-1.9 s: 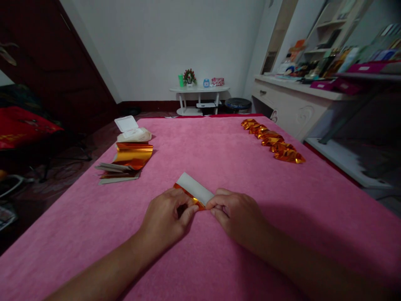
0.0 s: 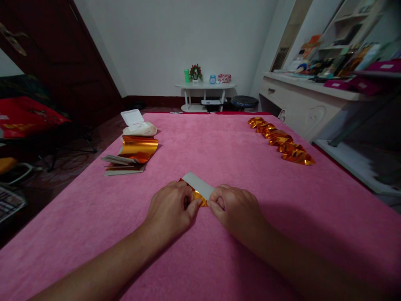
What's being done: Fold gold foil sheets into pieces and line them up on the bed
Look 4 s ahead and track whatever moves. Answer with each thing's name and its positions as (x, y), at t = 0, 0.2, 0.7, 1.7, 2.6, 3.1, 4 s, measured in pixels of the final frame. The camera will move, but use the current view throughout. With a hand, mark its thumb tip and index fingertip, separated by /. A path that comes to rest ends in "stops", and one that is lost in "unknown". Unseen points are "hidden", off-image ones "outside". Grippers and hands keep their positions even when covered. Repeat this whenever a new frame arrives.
gold foil sheet with grey backing: (198, 190) (198, 190) (197, 188) (193, 191) (202, 166) (207, 161) (201, 173)
left hand: (197, 199)/(191, 204) (197, 199)/(190, 204) (191, 202)/(190, 203) (193, 204)/(182, 206) (191, 169)/(192, 176) (203, 178)/(200, 188) (188, 171)/(189, 186)
right hand: (213, 201)/(215, 204) (214, 202)/(215, 204) (210, 203)/(201, 204) unknown

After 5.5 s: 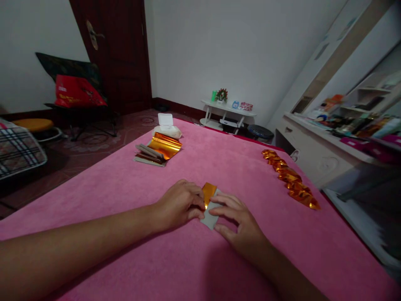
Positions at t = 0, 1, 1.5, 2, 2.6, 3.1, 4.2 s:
left hand: (207, 217)/(206, 213) (201, 219)/(207, 215) (201, 221)/(202, 222) (201, 225)/(204, 227) (201, 227)/(206, 226) (203, 231)/(206, 229) (203, 230)/(208, 231)
right hand: (216, 225)/(208, 213) (216, 231)/(206, 210) (216, 218)/(206, 218) (212, 217)/(210, 222) (216, 216)/(216, 221) stops

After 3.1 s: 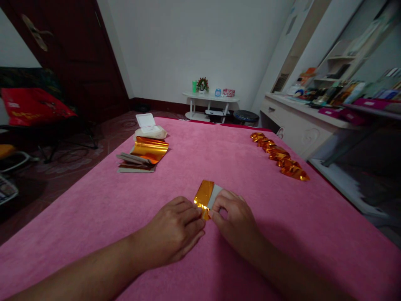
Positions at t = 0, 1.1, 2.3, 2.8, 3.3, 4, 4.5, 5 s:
left hand: (205, 231)/(207, 227) (204, 230)/(210, 229) (205, 231)/(207, 231) (206, 231)/(209, 230) (205, 232)/(207, 231) (204, 249)/(212, 239) (193, 224)/(200, 209) (200, 229)/(208, 212)

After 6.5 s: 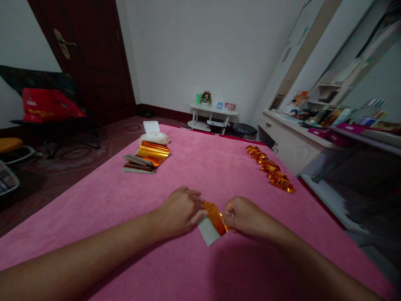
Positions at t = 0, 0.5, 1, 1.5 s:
gold foil sheet with grey backing: (212, 222) (201, 223) stops
left hand: (208, 215)/(204, 214) (204, 209)/(207, 212) (199, 214)/(206, 214) (196, 214)/(209, 212)
right hand: (229, 220)/(231, 226) (226, 220)/(216, 219) (219, 221)/(210, 216) (214, 240)/(206, 243)

